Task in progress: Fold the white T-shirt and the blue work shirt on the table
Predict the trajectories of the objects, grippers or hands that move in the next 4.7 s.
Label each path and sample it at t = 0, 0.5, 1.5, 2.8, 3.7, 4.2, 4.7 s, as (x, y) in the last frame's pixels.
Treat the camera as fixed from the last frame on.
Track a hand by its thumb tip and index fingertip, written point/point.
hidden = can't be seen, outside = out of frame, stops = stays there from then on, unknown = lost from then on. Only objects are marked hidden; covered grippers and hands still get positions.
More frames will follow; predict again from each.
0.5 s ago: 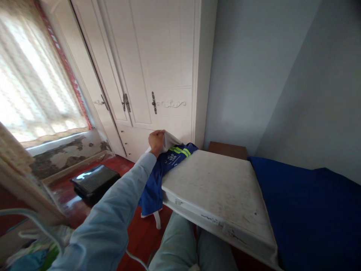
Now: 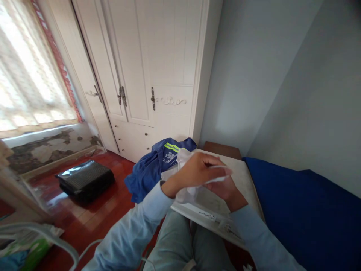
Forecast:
white T-shirt: (195, 188) (243, 184) (210, 196) (207, 205) (207, 210) (220, 229) (233, 234)
left hand: (232, 169)/(234, 175) (206, 195)/(192, 168) (199, 197)/(192, 184) (186, 209)/(181, 209) (185, 200)/(185, 192) (185, 200)/(187, 191) (173, 188)/(170, 192)

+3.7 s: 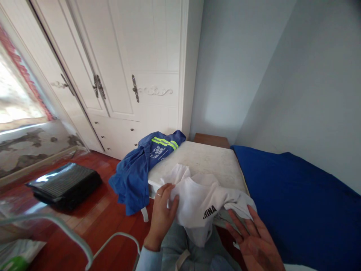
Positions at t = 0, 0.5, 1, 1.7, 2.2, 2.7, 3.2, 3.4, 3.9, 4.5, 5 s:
white T-shirt: (197, 203) (211, 221) (224, 225) (212, 192) (211, 193) (209, 192) (205, 190) stops
left hand: (175, 197)/(174, 188) (175, 196)/(177, 187) (160, 186)/(157, 191) (180, 151)/(174, 144) (186, 163)/(179, 160) (161, 151)/(158, 149) (157, 143)/(156, 145) (152, 143)/(152, 143) (148, 147)/(149, 145) (196, 175)/(193, 166) (186, 171)/(185, 163)
right hand: (254, 235)/(248, 206) (256, 235)/(260, 220) (292, 232)/(289, 215) (264, 167)/(263, 163) (232, 168)/(228, 161) (259, 167)/(261, 161) (275, 167)/(276, 168) (269, 172)/(274, 173) (290, 176)/(290, 170) (203, 193)/(202, 176) (223, 203)/(223, 186)

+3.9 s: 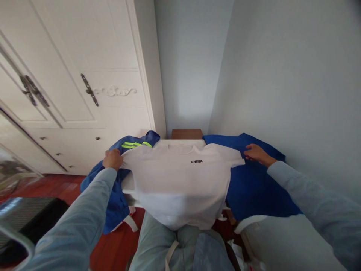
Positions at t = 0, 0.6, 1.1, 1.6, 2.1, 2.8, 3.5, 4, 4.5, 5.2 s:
white T-shirt: (182, 181) (182, 183) (182, 182) (183, 182) (183, 182) (189, 198) (188, 195) (180, 189) (180, 184) (179, 187)
left hand: (118, 156)/(119, 153) (173, 172)/(169, 163) (163, 170)/(162, 163) (163, 170)/(161, 162) (164, 169)/(162, 161) (164, 169)/(162, 161) (124, 179)/(129, 176) (141, 210)/(144, 202) (150, 211)/(149, 209) (130, 257)/(126, 247)
right hand: (244, 153)/(244, 148) (181, 186)/(179, 171) (198, 190)/(198, 175) unknown

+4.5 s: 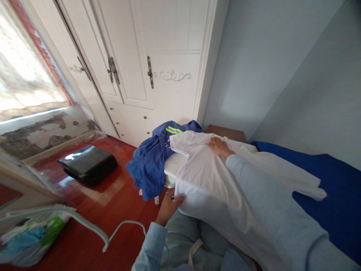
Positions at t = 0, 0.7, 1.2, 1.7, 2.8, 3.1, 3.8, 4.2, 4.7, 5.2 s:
white T-shirt: (217, 184) (216, 187) (217, 184) (219, 181) (218, 179) (217, 179) (217, 177) (218, 177) (214, 174) (212, 172)
left hand: (184, 198)/(182, 195) (162, 228)/(160, 218) (179, 140)/(176, 135) (175, 137)/(173, 137) (196, 135)/(195, 128) (214, 150)/(214, 143) (216, 150)/(213, 143) (221, 146)/(215, 142) (259, 179)/(259, 165) (262, 184)/(259, 170)
right hand: (208, 142)/(210, 138) (208, 139)/(209, 138) (192, 143)/(192, 141) (201, 155)/(201, 146) (214, 150)/(215, 145) (231, 146)/(232, 141) (249, 141)/(246, 142) (252, 141)/(251, 141) (296, 169)/(302, 171) (304, 151)/(313, 153)

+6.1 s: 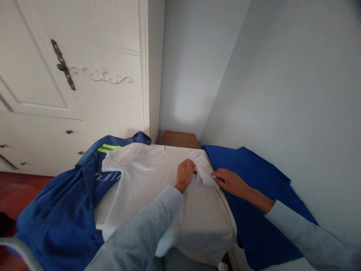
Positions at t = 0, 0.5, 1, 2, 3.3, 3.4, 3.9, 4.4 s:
left hand: (190, 163)/(196, 167) (196, 168)/(196, 171) (193, 168)/(194, 169) (188, 168)/(193, 167) (206, 188)/(195, 167) (206, 193)/(195, 167) (203, 190)/(194, 168) (195, 166)/(194, 164)
right hand: (214, 180)/(209, 177) (211, 185)/(210, 186) (214, 181)/(214, 184) (203, 156)/(196, 154) (202, 161)/(197, 159) (202, 161)/(197, 159) (203, 160)/(196, 159) (204, 154)/(199, 155)

